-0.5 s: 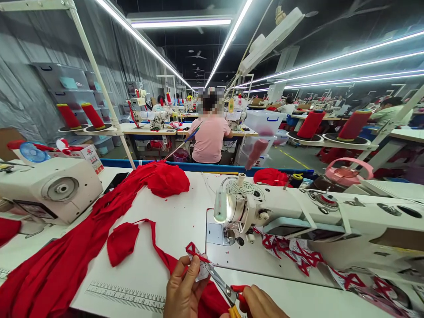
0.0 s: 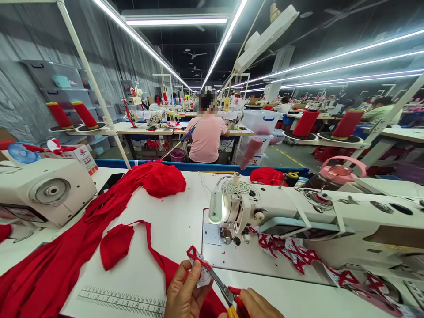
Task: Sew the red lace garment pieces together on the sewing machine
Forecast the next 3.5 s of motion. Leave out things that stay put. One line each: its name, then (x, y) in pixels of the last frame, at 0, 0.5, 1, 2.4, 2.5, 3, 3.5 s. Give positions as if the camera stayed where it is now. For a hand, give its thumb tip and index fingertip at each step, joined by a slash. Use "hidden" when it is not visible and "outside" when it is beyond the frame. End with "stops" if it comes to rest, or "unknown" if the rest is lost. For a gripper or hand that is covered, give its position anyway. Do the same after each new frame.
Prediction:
scissors with red and yellow handles: hidden (281, 277) (288, 272) stops
red crisscross trim on white backing: (199, 265) (208, 263) (220, 261) (218, 254) (219, 252) (224, 247) (224, 241)
left hand: (206, 262)/(194, 266) (212, 255)/(206, 267) (209, 259)/(211, 267) (204, 260)/(216, 262) (205, 262)/(217, 260) (215, 252)/(224, 247) (217, 250)/(225, 243)

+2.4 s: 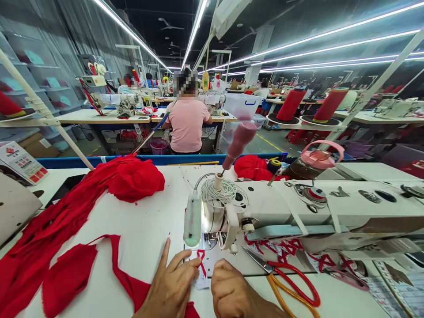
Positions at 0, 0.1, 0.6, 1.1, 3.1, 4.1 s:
red crisscross trim on white backing: (201, 265) (203, 264) (208, 255) (207, 249) (205, 252) (205, 252)
red lace bra cup: hidden hidden hidden hidden (145, 180) (144, 211)
left hand: (185, 277)/(199, 276) (187, 278)/(201, 273) (198, 265)/(208, 255) (200, 262)/(209, 250) (142, 185)/(138, 177) (141, 174)/(138, 176)
right hand: (218, 298)/(222, 316) (223, 281)/(213, 293) (233, 263)/(210, 250) (230, 265)/(211, 263) (222, 268)/(217, 282) (228, 275)/(217, 285)

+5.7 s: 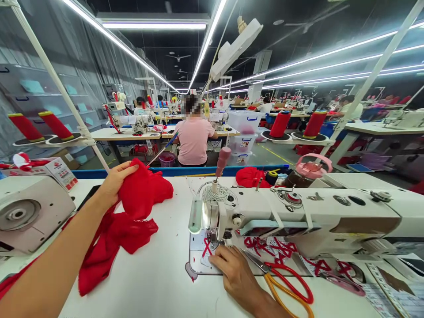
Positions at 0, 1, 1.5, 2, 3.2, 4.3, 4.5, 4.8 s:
right hand: (228, 263)/(212, 263) (218, 265)/(207, 262) (220, 263)/(207, 263) (221, 265)/(207, 263) (226, 263)/(209, 259) (230, 256)/(217, 256) (218, 251)/(214, 253) (216, 252)/(213, 258)

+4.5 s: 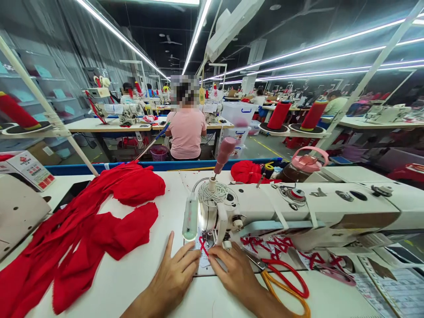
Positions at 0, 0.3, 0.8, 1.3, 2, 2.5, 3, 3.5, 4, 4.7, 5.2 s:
left hand: (192, 263)/(200, 264) (198, 268)/(207, 262) (194, 266)/(205, 263) (196, 266)/(206, 262) (194, 264)/(209, 255) (191, 264)/(206, 260) (194, 265)/(207, 259) (194, 265)/(207, 259) (190, 264)/(206, 262) (191, 270)/(202, 265) (144, 209)/(144, 212)
right hand: (214, 252)/(210, 254) (211, 252)/(209, 259) (216, 249)/(210, 253) (214, 251)/(212, 260) (225, 261)/(212, 256) (228, 265)/(210, 261) (231, 267)/(211, 262) (211, 254)/(209, 255) (221, 260)/(210, 258) (225, 264)/(207, 259) unknown

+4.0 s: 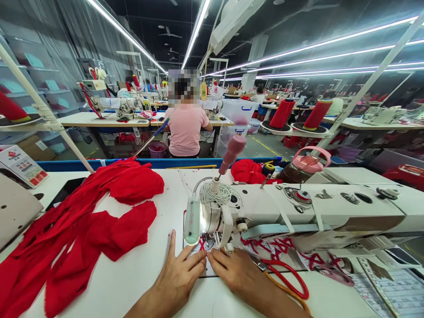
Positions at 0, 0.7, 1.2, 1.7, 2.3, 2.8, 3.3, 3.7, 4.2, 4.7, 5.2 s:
red lace bra cup: (131, 229) (131, 229) (130, 238) (194, 302) (172, 287) (190, 282) (188, 280) (186, 279) (187, 279) (188, 276) (181, 273)
left hand: (189, 265)/(206, 263) (190, 272)/(202, 267) (142, 208)/(142, 212) (188, 284)/(188, 263) (191, 242)/(193, 249) (196, 248)/(197, 253) (195, 247)/(193, 249) (196, 245)/(191, 248) (197, 245)/(191, 245) (195, 247)/(193, 247) (200, 261)/(208, 254)

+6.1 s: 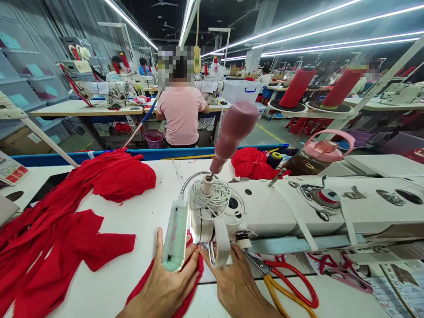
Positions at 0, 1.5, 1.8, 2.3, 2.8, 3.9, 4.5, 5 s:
red lace bra cup: (172, 277) (172, 280) (167, 274) (161, 272) (162, 271) (159, 269) stops
left hand: (194, 267)/(206, 257) (194, 265)/(201, 259) (196, 294)/(193, 282) (183, 262)/(189, 259) (187, 269)/(198, 265) (181, 262)/(192, 263) stops
right hand: (220, 269)/(200, 244) (228, 254)/(216, 250) (222, 256)/(217, 265) (213, 274)/(200, 273) (213, 279)/(202, 278) (205, 258)/(201, 258) (214, 263)/(205, 269) (208, 258)/(205, 266)

